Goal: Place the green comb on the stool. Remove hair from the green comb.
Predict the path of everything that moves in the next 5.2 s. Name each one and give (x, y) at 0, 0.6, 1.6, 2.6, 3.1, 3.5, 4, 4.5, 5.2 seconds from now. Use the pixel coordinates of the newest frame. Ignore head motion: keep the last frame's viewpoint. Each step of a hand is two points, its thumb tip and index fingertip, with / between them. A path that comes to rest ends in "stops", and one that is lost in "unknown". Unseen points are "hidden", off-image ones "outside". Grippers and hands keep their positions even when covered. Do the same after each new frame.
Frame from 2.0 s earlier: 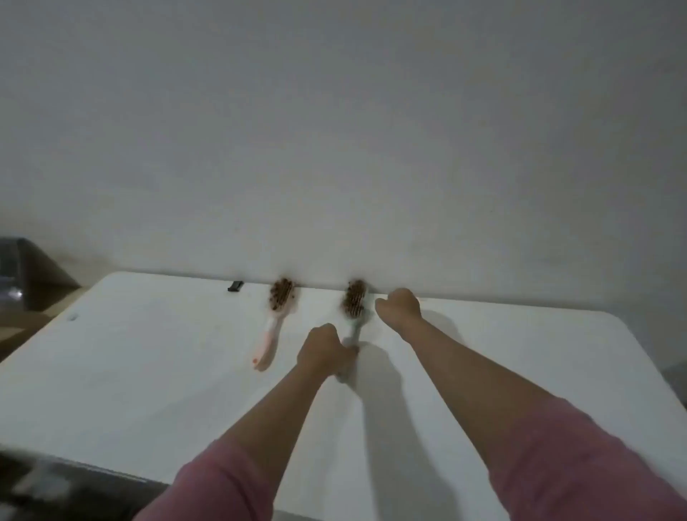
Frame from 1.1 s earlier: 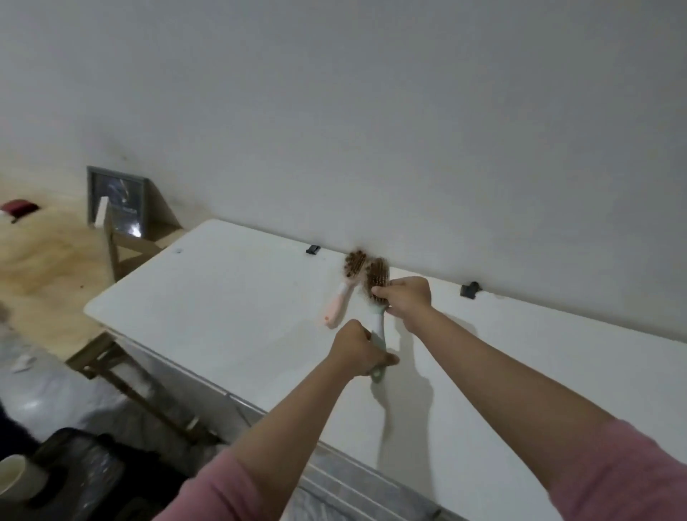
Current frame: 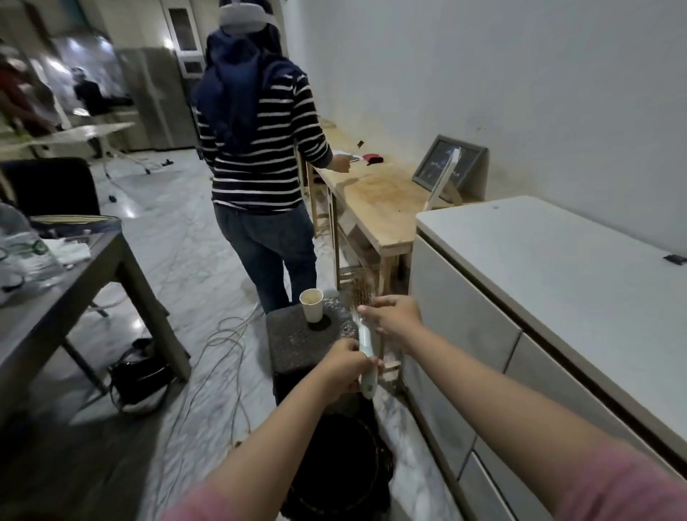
pale green hairbrush: (365, 333) (335, 401) (213, 400) (279, 393) (295, 402) (265, 404) (197, 435) (255, 406) (302, 401)
left hand: (374, 361)/(378, 356) (340, 407)/(346, 429) (223, 413)/(223, 416) (284, 406)/(281, 418) (304, 413)/(299, 427) (274, 413)/(278, 418) (221, 443)/(220, 435) (264, 412)/(271, 432) (304, 413)/(305, 429)
right hand: (354, 310)/(367, 305) (340, 368)/(343, 373) (408, 339)/(410, 347) (311, 375)/(314, 376) (300, 376)/(298, 373) (314, 375)/(310, 374) (388, 360)/(384, 354) (349, 381)/(347, 371) (308, 379)/(318, 352)

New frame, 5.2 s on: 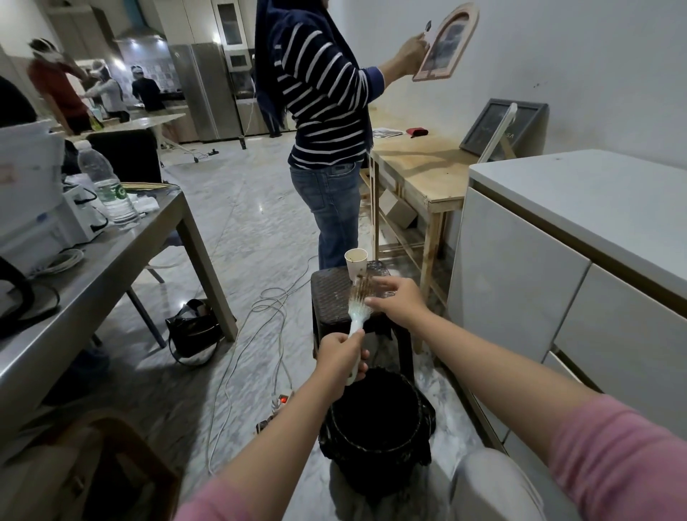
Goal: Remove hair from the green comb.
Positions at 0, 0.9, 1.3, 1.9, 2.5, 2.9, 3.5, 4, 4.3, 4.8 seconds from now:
pale green hairbrush: (357, 321) (270, 348) (300, 324) (321, 317) (346, 315) (329, 315) (267, 340) (303, 314) (327, 315) (348, 320)
left hand: (360, 330)/(362, 345) (287, 355)/(290, 359) (307, 332)/(312, 345) (326, 325)/(329, 342) (348, 324)/(348, 339) (333, 322)/(337, 341) (282, 351)/(289, 351) (312, 322)/(316, 340) (331, 326)/(329, 341) (346, 337)/(339, 347)
right hand: (364, 302)/(373, 281) (410, 284)/(408, 285) (392, 306)/(384, 295) (378, 293)/(384, 285) (355, 283)/(362, 272) (368, 275)/(366, 279) (413, 276)/(407, 272) (385, 304)/(372, 288) (378, 290)/(377, 286) (375, 272)/(377, 269)

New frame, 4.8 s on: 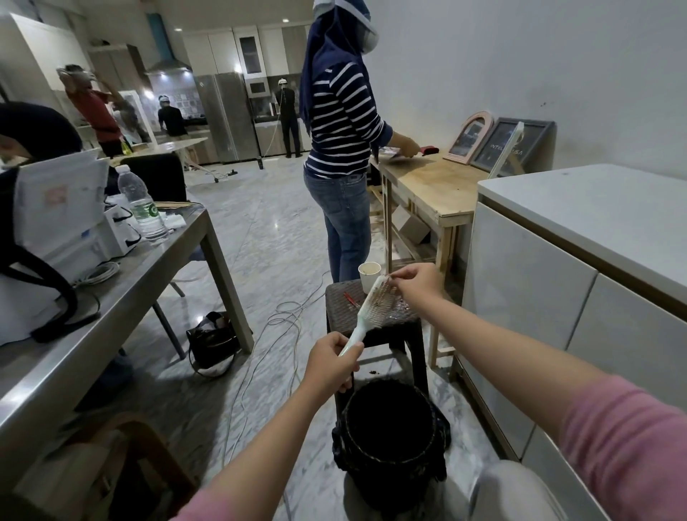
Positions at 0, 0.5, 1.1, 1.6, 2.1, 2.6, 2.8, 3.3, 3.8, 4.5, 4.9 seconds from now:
pale green hairbrush: (362, 327) (356, 333) (297, 346) (327, 328) (348, 326) (359, 324) (360, 325) (355, 330) (303, 350) (329, 329) (335, 330)
left hand: (360, 342)/(353, 352) (352, 349)/(349, 361) (308, 361)/(313, 366) (332, 339)/(334, 353) (351, 340)/(347, 354) (359, 341)/(352, 354) (359, 341)/(351, 354) (353, 343)/(345, 356) (312, 366)/(316, 370) (333, 344)/(332, 358) (339, 346)/(338, 359)
right hand: (387, 282)/(389, 279) (413, 276)/(415, 275) (434, 282)/(435, 282) (392, 309)/(392, 309) (368, 295)/(380, 288) (374, 276)/(379, 271) (386, 274)/(383, 274) (407, 273)/(402, 273) (439, 284)/(434, 277) (406, 305)/(400, 290) (403, 303)/(391, 298)

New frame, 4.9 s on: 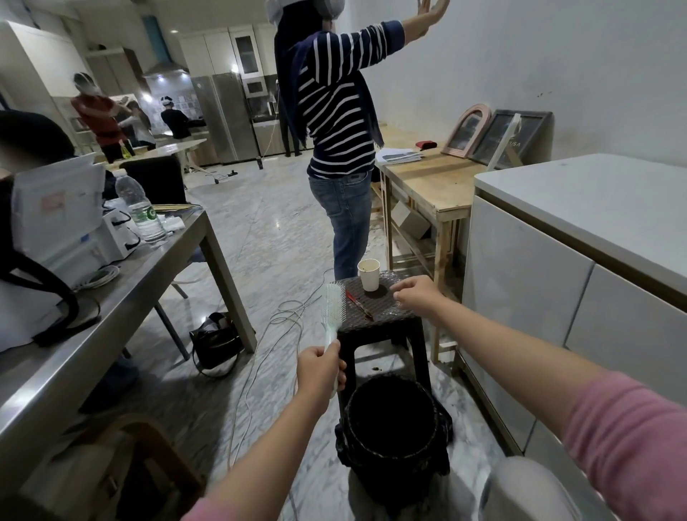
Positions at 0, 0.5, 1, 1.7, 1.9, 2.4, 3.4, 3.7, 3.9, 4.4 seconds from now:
pale green hairbrush: (332, 328) (361, 315) (352, 316) (337, 339) (338, 339) (347, 332) (363, 326) (364, 325) (349, 332) (356, 333)
left hand: (336, 343)/(336, 356) (363, 333)/(360, 347) (356, 336)/(352, 349) (339, 352)/(332, 364) (341, 353)/(335, 364) (348, 348)/(346, 360) (363, 344)/(356, 359) (364, 343)/(365, 359) (355, 342)/(362, 357) (359, 344)/(365, 357)
right hand: (400, 299)/(388, 294) (337, 309)/(359, 299) (348, 294)/(367, 310) (384, 282)/(384, 290) (398, 274)/(396, 278) (363, 298)/(379, 272) (371, 273)/(372, 275) (377, 267)/(376, 271) (383, 266)/(383, 268) (342, 316)/(358, 279)

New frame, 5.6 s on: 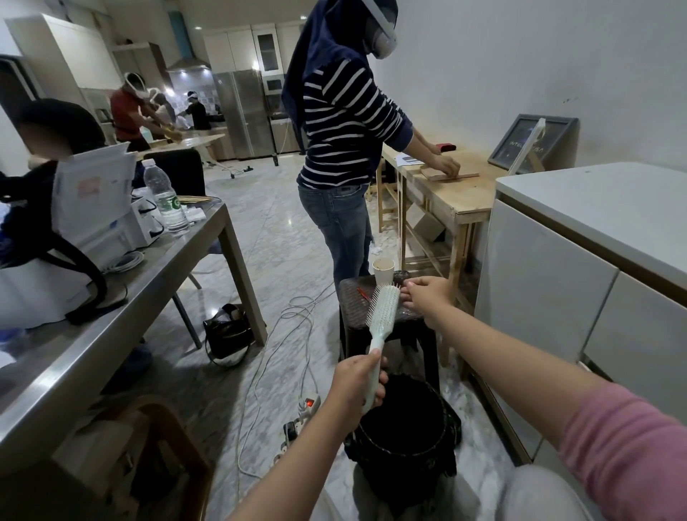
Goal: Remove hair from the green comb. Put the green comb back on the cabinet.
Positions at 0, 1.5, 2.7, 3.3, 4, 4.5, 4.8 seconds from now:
pale green hairbrush: (378, 338) (345, 254) (358, 216) (433, 205) outside outside outside
left hand: (379, 351)/(388, 366) (339, 265)/(341, 265) (355, 231)/(357, 226) (422, 206)/(426, 202) outside outside outside
right hand: (406, 286)/(402, 288) (390, 255)/(395, 247) (392, 219)/(388, 216) (466, 176)/(472, 176) outside outside outside

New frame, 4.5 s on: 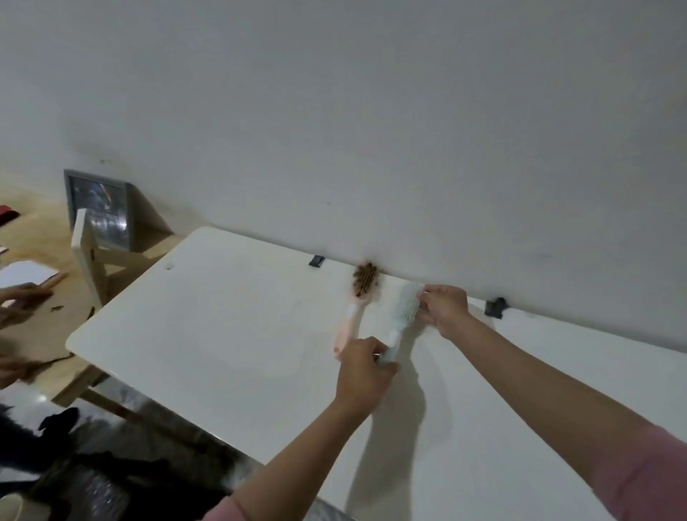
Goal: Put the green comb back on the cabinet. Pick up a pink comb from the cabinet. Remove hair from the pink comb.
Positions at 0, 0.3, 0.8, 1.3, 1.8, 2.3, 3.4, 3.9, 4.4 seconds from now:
pale green hairbrush: (397, 329) (406, 329) (407, 341) (407, 341) (407, 341) (407, 341) hidden hidden hidden
pink hairbrush: (355, 308) (355, 308) (356, 308) (356, 312) (271, 345) outside outside outside outside
left hand: (396, 361)/(386, 355) (404, 360)/(397, 361) (353, 336)/(350, 321) (345, 338)/(336, 343) (280, 404)/(271, 392) outside outside outside outside
right hand: (416, 299)/(418, 294) (423, 300)/(424, 301) (387, 284)/(382, 278) (356, 297)/(360, 298) (258, 323)/(275, 317) outside/(81, 448) outside outside outside

